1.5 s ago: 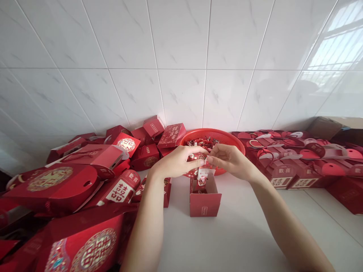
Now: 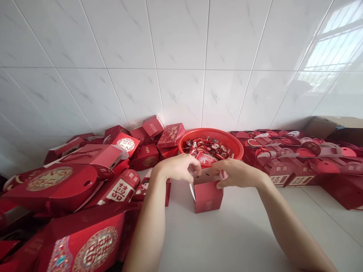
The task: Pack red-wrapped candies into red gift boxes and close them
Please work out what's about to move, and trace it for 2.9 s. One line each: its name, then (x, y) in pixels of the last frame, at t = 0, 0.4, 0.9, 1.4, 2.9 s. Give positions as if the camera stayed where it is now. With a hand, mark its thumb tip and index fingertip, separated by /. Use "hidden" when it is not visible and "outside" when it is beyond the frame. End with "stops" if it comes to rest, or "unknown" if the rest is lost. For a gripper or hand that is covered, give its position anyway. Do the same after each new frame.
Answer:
red gift box with cord handle: (208, 193) (210, 195) (209, 195) (203, 196) (338, 192)
left hand: (191, 181)/(200, 179) (196, 190)/(202, 184) (207, 197)/(207, 181) (201, 187)/(200, 179) (215, 183)/(211, 173)
right hand: (218, 186)/(217, 181) (225, 180)/(221, 179) (219, 185)/(223, 180) (210, 193)/(211, 191) (282, 192)/(301, 179)

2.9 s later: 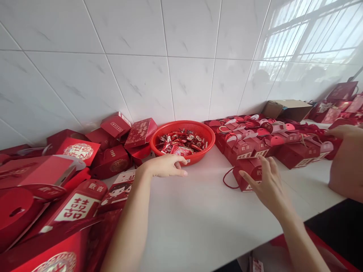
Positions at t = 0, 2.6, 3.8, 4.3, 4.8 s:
red gift box with rounded flaps and cord: (51, 255) hidden (186, 189) (194, 196) (192, 196)
left hand: (188, 175)/(186, 165) (158, 148)/(165, 149) (170, 167)/(181, 169) (192, 172)/(188, 170) (176, 176)/(188, 174)
right hand: (245, 169)/(258, 155) (151, 153)/(162, 156) (191, 171)/(190, 166) (198, 169)/(194, 172) (194, 178)/(193, 184)

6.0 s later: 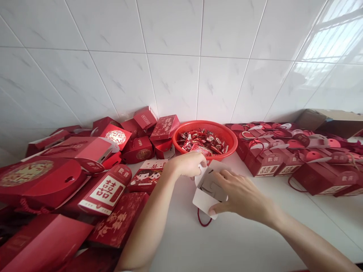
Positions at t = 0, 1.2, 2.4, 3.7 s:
red gift box with rounded flaps and cord: (211, 192) (221, 183) (228, 184) (213, 180)
left hand: (197, 174)/(205, 167) (213, 190)/(217, 175) (220, 213)/(220, 168) (209, 188)/(210, 177)
right hand: (210, 210)/(216, 187) (212, 190)/(215, 173) (232, 184)/(227, 170) (224, 191)/(219, 173)

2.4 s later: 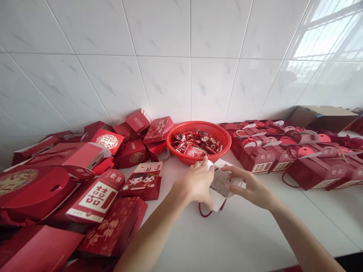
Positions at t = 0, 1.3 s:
red gift box with rounded flaps and cord: (221, 184) (207, 181)
left hand: (213, 214)/(213, 168) (202, 189)/(203, 177)
right hand: (225, 184)/(220, 170) (217, 191)/(213, 174)

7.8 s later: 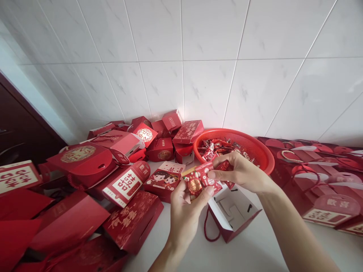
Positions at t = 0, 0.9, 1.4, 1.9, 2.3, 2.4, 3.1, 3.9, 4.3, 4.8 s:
bunch of red, gold and dotted candy packets: (202, 181) (204, 176) (201, 182) (201, 183) (205, 181) (205, 180) (205, 178) (232, 212) stops
left hand: (211, 184)/(205, 173) (203, 181)/(206, 181) (197, 176)/(201, 172) (200, 179)/(191, 164) (191, 175)/(197, 172) (192, 175)/(197, 172) (210, 183)/(208, 171) (225, 201)/(224, 181) (227, 206)/(229, 189) (226, 207)/(230, 198)
right hand: (207, 178)/(211, 180) (209, 177)/(208, 175) (212, 184)/(207, 190) (210, 177)/(209, 167) (209, 178)/(208, 167) (210, 176)/(208, 166) (209, 181)/(207, 162) (235, 175)/(230, 175) (249, 149)/(245, 148) (233, 154)/(225, 155)

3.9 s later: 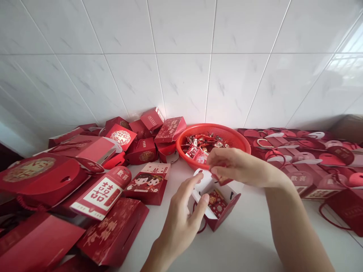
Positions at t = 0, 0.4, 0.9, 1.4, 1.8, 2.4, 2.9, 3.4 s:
small red-wrapped candy: hidden hidden hidden hidden hidden (208, 138) (182, 176) (186, 181)
left hand: (206, 195)/(205, 176) (208, 200)/(209, 184) (207, 201)/(211, 191) (208, 203)/(213, 196) (207, 204)/(213, 196) (208, 204)/(215, 195) (186, 184)/(191, 186) (181, 182)/(185, 201)
right hand: (213, 169)/(209, 170) (228, 142)/(225, 142) (215, 148)/(208, 150) (206, 154)/(196, 148) (199, 141)/(205, 146) (208, 135)/(210, 141) (182, 172)/(184, 173) (190, 178)/(195, 179)

